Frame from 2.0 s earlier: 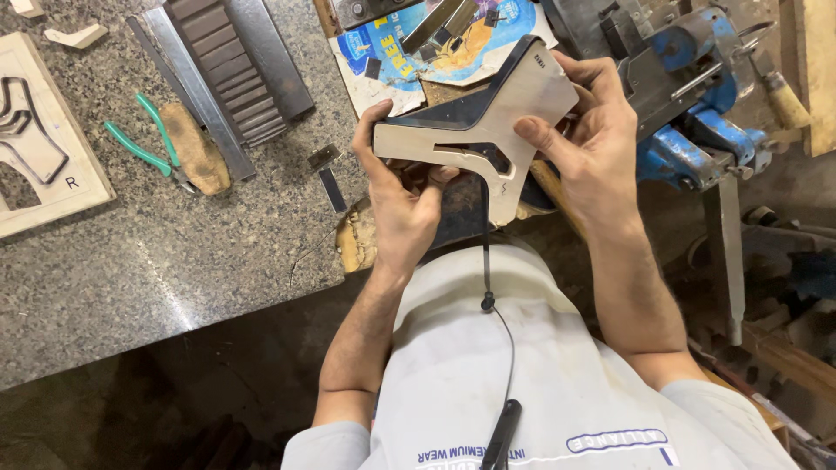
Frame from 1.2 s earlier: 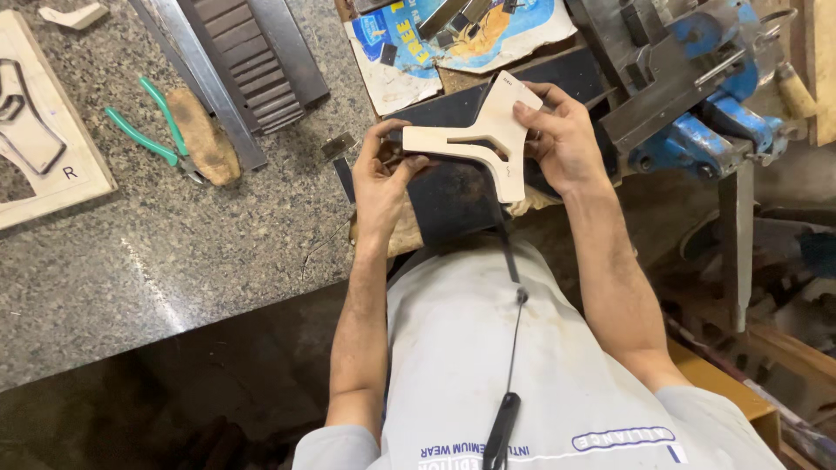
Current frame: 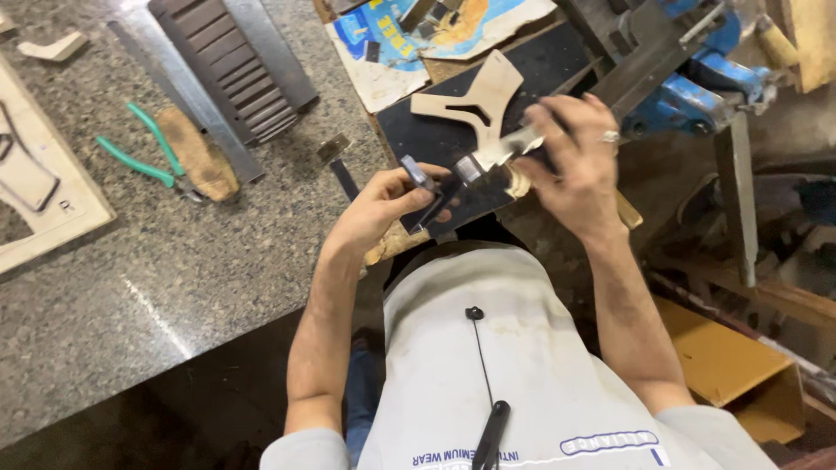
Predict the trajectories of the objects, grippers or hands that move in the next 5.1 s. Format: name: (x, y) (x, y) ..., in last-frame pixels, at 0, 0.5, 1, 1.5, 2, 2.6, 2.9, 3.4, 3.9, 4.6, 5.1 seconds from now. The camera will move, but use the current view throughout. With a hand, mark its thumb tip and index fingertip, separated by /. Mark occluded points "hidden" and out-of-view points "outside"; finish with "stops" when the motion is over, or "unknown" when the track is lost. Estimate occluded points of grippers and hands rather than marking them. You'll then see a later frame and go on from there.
bent steel strip: (451, 180) (446, 171) (595, 190) (659, 205) (645, 192) (643, 194) (643, 192) (643, 197) (395, 212) (396, 230) (384, 179)
wooden-handled hammer: (614, 198) (569, 196) (742, 287) (771, 288) (763, 237) (755, 219) (734, 222) (745, 257) (534, 230) (534, 116) (534, 116)
left hand: (432, 197)/(448, 178) (421, 182)/(440, 165) (570, 217)/(585, 188) (635, 231)/(655, 200) (628, 212)/(630, 183) (629, 213)/(626, 187) (629, 214)/(629, 187) (619, 217)/(635, 188) (371, 231)/(375, 219) (367, 215)/(379, 209) (359, 191)/(349, 168)
right hand: (528, 161)/(533, 123) (555, 219)/(566, 201) (694, 276)/(657, 272) (694, 283)/(685, 272) (677, 250)/(703, 236) (679, 229)/(701, 215) (666, 237)/(683, 226) (695, 261)/(717, 238) (528, 248)/(531, 208) (448, 231)/(434, 196) (453, 209)/(451, 186)

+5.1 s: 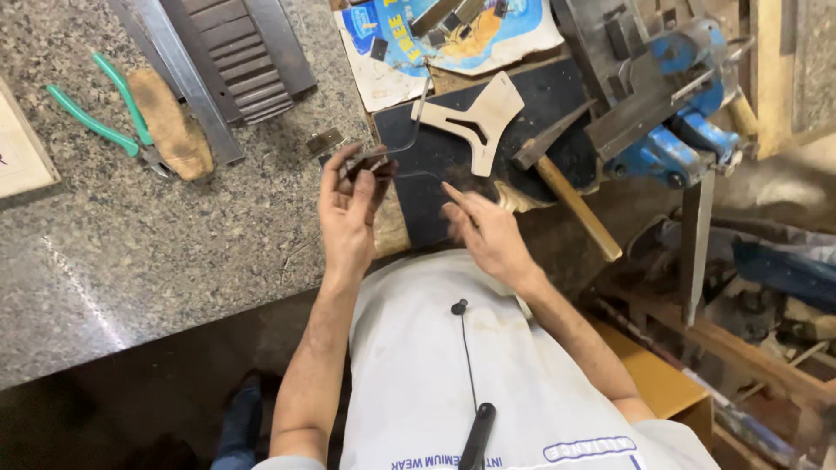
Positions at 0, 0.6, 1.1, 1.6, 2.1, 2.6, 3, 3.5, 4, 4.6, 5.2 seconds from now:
Y-shaped plywood template: (481, 119) (442, 131) (466, 133) (465, 129) (445, 139) (486, 146) (477, 146) (485, 158) (501, 177) (530, 183) (502, 173)
bent steel strip: (389, 163) (347, 165) (423, 135) (422, 135) (416, 142) (417, 138) (447, 123) (453, 138) (467, 162) (490, 167) (468, 159)
left hand: (364, 172)/(354, 146) (311, 180)/(294, 152) (389, 172)/(368, 137) (390, 170)/(373, 136) (386, 180)/(351, 140) (376, 146)/(351, 110) (397, 156)/(378, 111) (415, 184)/(403, 140) (454, 217)/(439, 162) (428, 218)/(419, 183) (417, 200)/(414, 181)
right hand: (456, 204)/(454, 180) (448, 151)/(479, 79) (468, 161)/(512, 73) (461, 162)/(510, 61) (499, 141)/(485, 69) (486, 156)/(489, 128) (507, 154)/(517, 105) (518, 167)/(528, 119) (485, 214)/(547, 117) (512, 210)/(586, 134) (479, 215)/(543, 127)

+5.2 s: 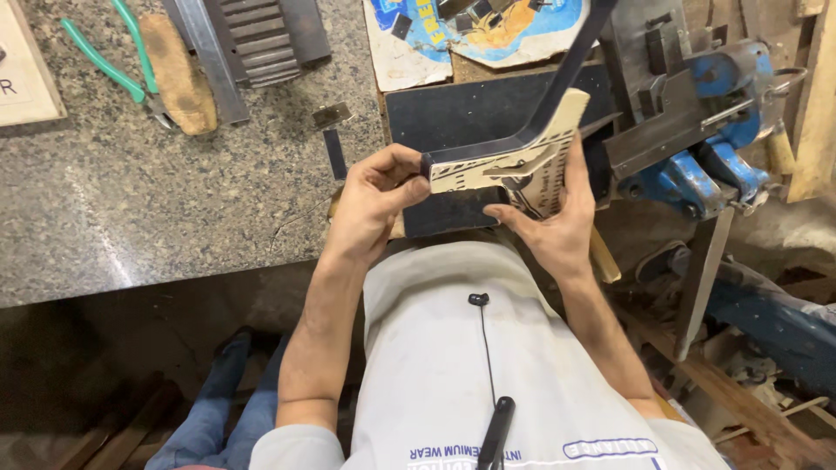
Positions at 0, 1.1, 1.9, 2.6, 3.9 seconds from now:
Y-shaped plywood template: (522, 167) (465, 166) stops
bent steel strip: (490, 148) (627, 43) (600, 30) (593, 28) (748, 39)
steel lever of the bending machine: (703, 281) (645, 276) (609, 319) (602, 317) (701, 280)
left hand: (432, 183)/(431, 163) (581, 51)/(605, 45) (571, 30)/(588, 26) (563, 32)/(582, 27) (668, 40)/(660, 28)
right hand: (493, 207)/(572, 125) (622, 311)/(646, 308) (629, 371)/(640, 370) (612, 366)/(624, 373) (674, 226)/(692, 215)

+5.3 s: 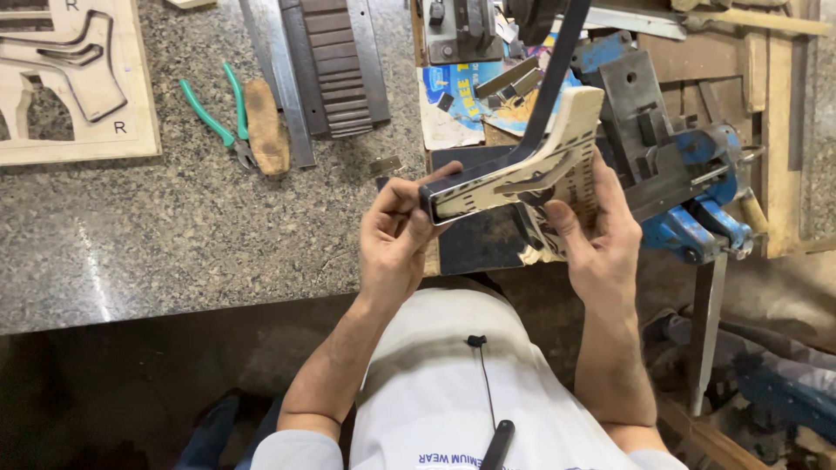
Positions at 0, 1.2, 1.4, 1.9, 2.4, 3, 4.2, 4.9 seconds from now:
Y-shaped plywood template: (542, 174) (523, 188) (519, 189) (520, 203) (517, 204) (508, 262) (513, 276) (491, 265)
bent steel strip: (490, 166) (503, 167) (501, 167) (501, 179) (494, 183) (497, 241) (512, 237) (464, 247)
left hand: (422, 206)/(427, 199) (439, 180)/(450, 160) (443, 182)/(453, 163) (449, 188)/(465, 174) (447, 190)/(462, 176) (478, 229)/(491, 231) (501, 263)/(504, 252) (472, 245)/(473, 232)
right hand: (548, 203)/(582, 146) (551, 218)/(562, 159) (549, 219)/(557, 161) (541, 227)/(558, 173) (546, 222)/(531, 196) (540, 266)/(517, 247) (525, 276)/(508, 271) (524, 277)/(519, 265)

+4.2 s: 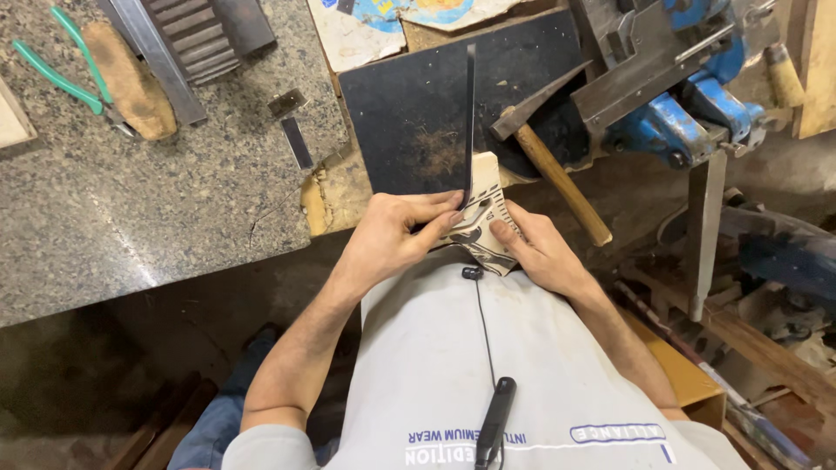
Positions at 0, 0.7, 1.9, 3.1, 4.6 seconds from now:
Y-shaped plywood template: (483, 222) (457, 214) (422, 130) stops
bent steel strip: (468, 183) (423, 197) (559, 73) outside outside
steel lever of the bending machine: (705, 235) (705, 235) (705, 235) (611, 283) (620, 279)
left hand: (456, 217)/(462, 201) (430, 194)/(434, 176) (552, 110)/(556, 72) (557, 19)/outside outside
right hand: (494, 222)/(481, 215) (488, 227)/(485, 212) (556, 153)/(554, 129) (651, 331)/(661, 331) (645, 316)/(658, 317)

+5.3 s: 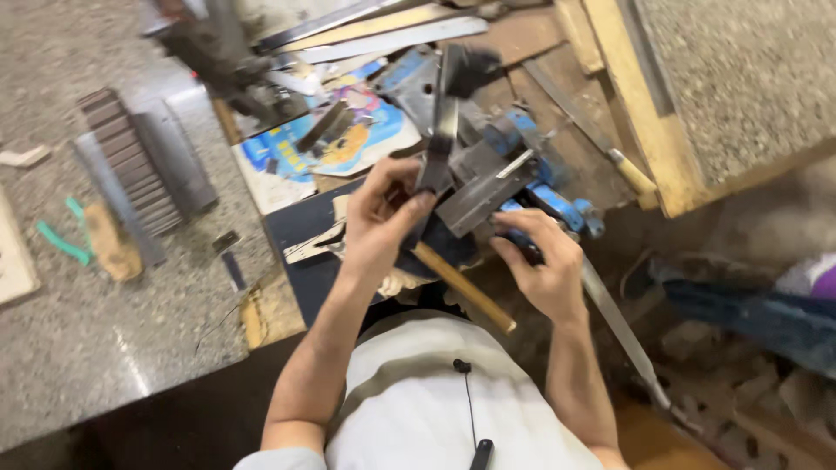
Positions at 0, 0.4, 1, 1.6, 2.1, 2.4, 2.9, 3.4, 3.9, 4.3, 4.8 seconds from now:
Y-shaped plywood template: (327, 239) (327, 239) (327, 239) (339, 235) (342, 224) (288, 234) (298, 219) (301, 214) (311, 214) (310, 218) (314, 226)
bent steel strip: (435, 163) (316, 228) (216, 246) (202, 232) (192, 237) (250, 230) (257, 215) (260, 205) (271, 202) (271, 211) (272, 221)
left hand: (429, 198)/(426, 171) (323, 263)/(290, 232) (188, 241)/(183, 221) (170, 246)/(174, 217) (165, 260)/(163, 222) (218, 268)/(204, 225) (230, 253)/(223, 201) (266, 240)/(216, 196) (279, 246)/(222, 198) (285, 247)/(236, 203) (286, 252)/(239, 206)
right hand: (500, 243)/(508, 218) (330, 234)/(329, 196) (329, 258)/(331, 215) (359, 238)/(365, 218) (346, 192)/(363, 170) (317, 206)/(335, 180) (314, 191)/(340, 155) (310, 183)/(338, 150) (323, 183)/(353, 151) (302, 197)/(337, 148) (323, 199)/(345, 154)

